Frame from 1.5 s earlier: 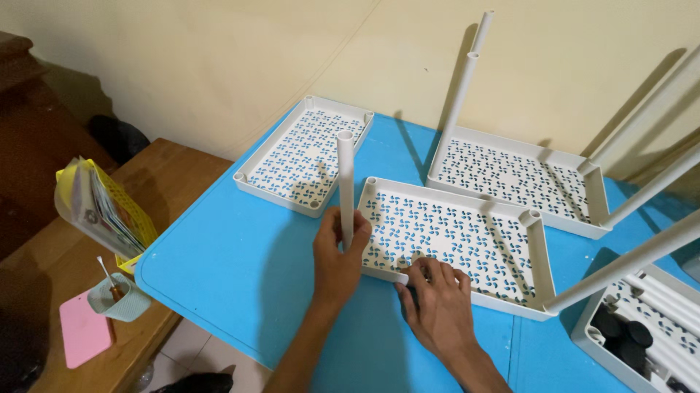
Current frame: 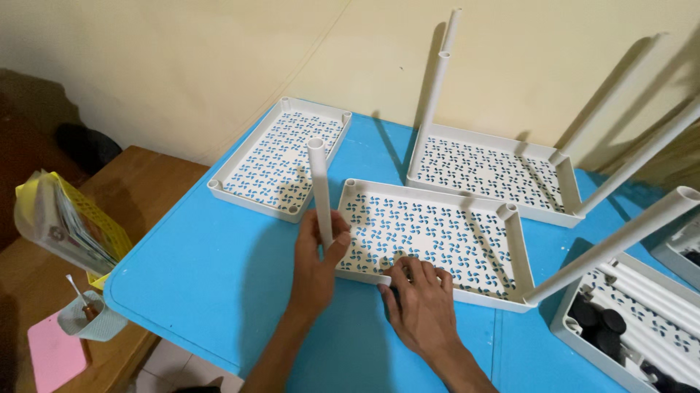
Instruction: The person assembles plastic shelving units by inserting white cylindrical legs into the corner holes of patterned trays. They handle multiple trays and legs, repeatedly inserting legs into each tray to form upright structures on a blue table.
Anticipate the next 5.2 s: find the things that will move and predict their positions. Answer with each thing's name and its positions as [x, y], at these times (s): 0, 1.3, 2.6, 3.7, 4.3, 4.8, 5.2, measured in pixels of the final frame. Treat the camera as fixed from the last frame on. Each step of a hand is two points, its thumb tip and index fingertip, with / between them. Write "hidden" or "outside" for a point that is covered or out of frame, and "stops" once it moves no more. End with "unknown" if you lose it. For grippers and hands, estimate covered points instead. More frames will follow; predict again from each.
white patterned tray: [429, 240] [430, 240] [428, 247] [401, 260] [373, 263] [343, 258] [333, 257]
white cylindrical leg: [322, 202] [317, 202] [306, 188] [310, 130] [317, 119] [323, 105] [338, 105]
left hand: [346, 236]/[338, 220] [348, 229]/[328, 247] [373, 274]/[358, 266] [399, 351]/[376, 326] [322, 334]/[307, 290] [276, 292]/[269, 270] [257, 267]/[234, 261]
right hand: [385, 288]/[392, 272] [385, 288]/[391, 274] [560, 293]/[568, 303] [431, 314]/[415, 288] [436, 294]/[420, 273] [400, 324]/[381, 290] [371, 327]/[351, 303]

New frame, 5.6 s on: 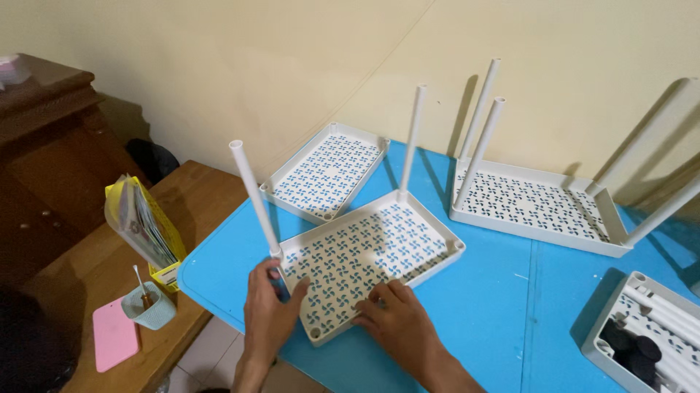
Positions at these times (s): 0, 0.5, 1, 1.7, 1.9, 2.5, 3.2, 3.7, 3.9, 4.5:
white patterned tray: [364, 262] [380, 268] [409, 271] [446, 261] [445, 259] [444, 264] [444, 264] [444, 264] [444, 264] [438, 266]
white cylindrical leg: [412, 141] [451, 158] [509, 173] [565, 176] [567, 172] stops
white cylindrical leg: hidden hidden hidden hidden hidden outside outside [541, 279] [524, 281] [624, 284]
left hand: [307, 282]/[277, 262] [303, 280]/[291, 260] [339, 265]/[329, 248] [394, 269]/[378, 240] [408, 272]/[394, 241] [564, 335]/[560, 304] [616, 342]/[603, 301] [543, 271]/[545, 278] [520, 253]/[523, 262] [553, 289]/[544, 285]
right hand: [357, 324]/[359, 316] [420, 318]/[426, 293] [478, 325]/[476, 307] [507, 321]/[515, 298] [544, 327]/[554, 302] outside [667, 337]/[672, 318] [555, 332]/[568, 283] [533, 346]/[550, 289] [591, 315]/[593, 293]

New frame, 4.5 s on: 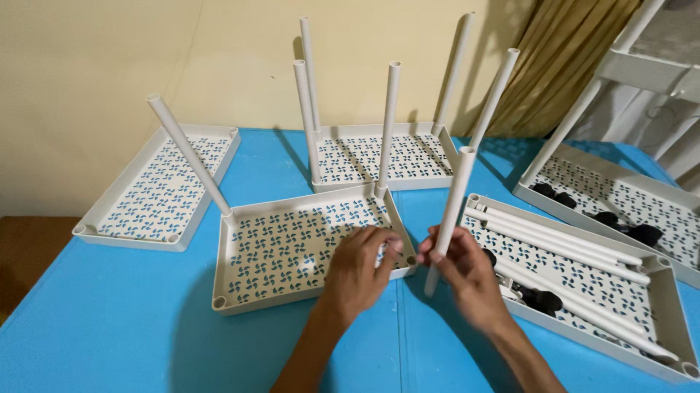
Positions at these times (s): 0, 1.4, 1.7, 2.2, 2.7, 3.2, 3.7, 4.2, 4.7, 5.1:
white cylindrical leg: [450, 218] [444, 198] [452, 197] [445, 197] [456, 198] [449, 190] [454, 192] [453, 187] [453, 193] [449, 188]
left hand: [398, 244]/[394, 241] [368, 243]/[355, 234] [367, 241]/[353, 235] [367, 240]/[351, 233] [364, 241]/[351, 234] [364, 239]/[350, 235] [364, 238]/[349, 234] [365, 238]/[353, 237] stops
right hand: [432, 255]/[431, 235] [409, 212]/[422, 237] [426, 223]/[440, 235] [418, 210]/[414, 217] [413, 211]/[429, 238] [418, 205]/[429, 232] [414, 200]/[415, 233] [414, 209]/[432, 233] [417, 203]/[414, 232] [411, 215]/[429, 237]

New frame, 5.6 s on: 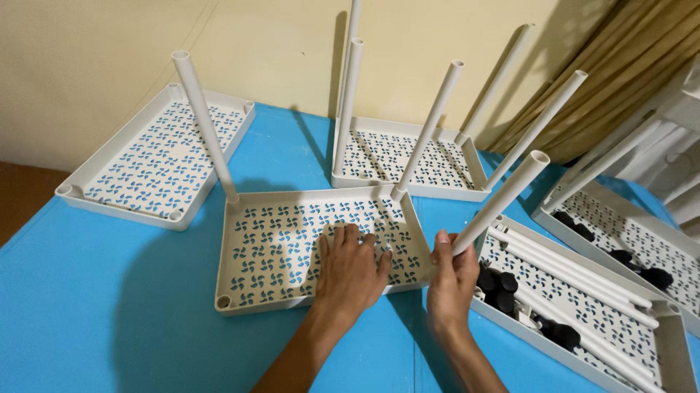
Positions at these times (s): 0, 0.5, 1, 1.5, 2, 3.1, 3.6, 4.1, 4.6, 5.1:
right hand: [444, 232]/[438, 246] [443, 234]/[459, 262] [448, 237]/[439, 242] [435, 231]/[445, 262] [449, 240]/[438, 251] [444, 232]/[433, 260] [441, 224]/[440, 261] [430, 240]/[447, 259] [437, 232]/[430, 249] [430, 245]/[443, 264]

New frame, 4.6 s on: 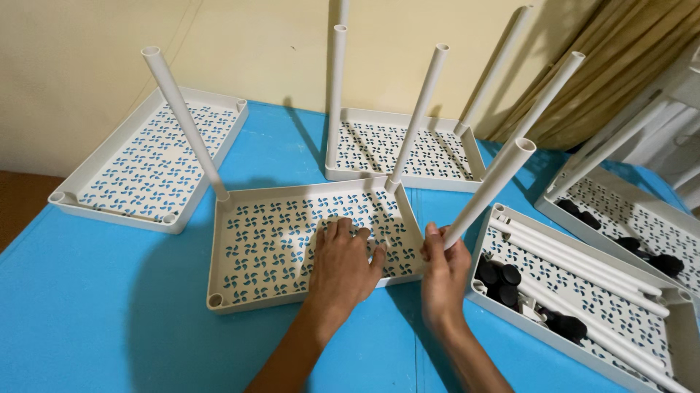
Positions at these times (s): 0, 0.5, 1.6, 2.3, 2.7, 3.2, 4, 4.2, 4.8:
white cylindrical leg: [479, 202] [479, 204] [480, 203] [479, 201] [484, 203] [480, 202] [483, 203] [483, 200] [465, 202]
right hand: [433, 226]/[427, 244] [428, 239]/[441, 258] [433, 217]/[430, 253] [431, 232]/[429, 249] [438, 214]/[431, 248] [430, 234]/[449, 253] [431, 221]/[434, 255] [427, 239]/[441, 259] [501, 236]/[502, 224]

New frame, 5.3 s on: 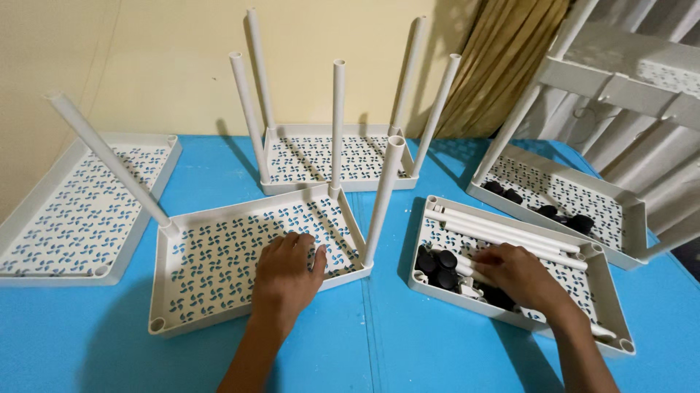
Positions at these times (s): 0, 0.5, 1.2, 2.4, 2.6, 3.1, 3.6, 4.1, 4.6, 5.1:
white cylindrical leg: [509, 284] [522, 257] [262, 353] outside outside outside outside outside [22, 268] [62, 252]
left hand: [322, 247]/[310, 242] [330, 254]/[325, 246] [246, 301]/[267, 292] [8, 236]/[72, 204] [20, 236]/[83, 206] [27, 237]/[96, 218] [29, 238]/[99, 218] [29, 234]/[97, 216] [87, 260]/[132, 254] [104, 259]/[139, 282]
right hand: [476, 267]/[477, 260] [484, 250]/[485, 235] [285, 339]/[279, 309] [221, 332]/[220, 295] stops

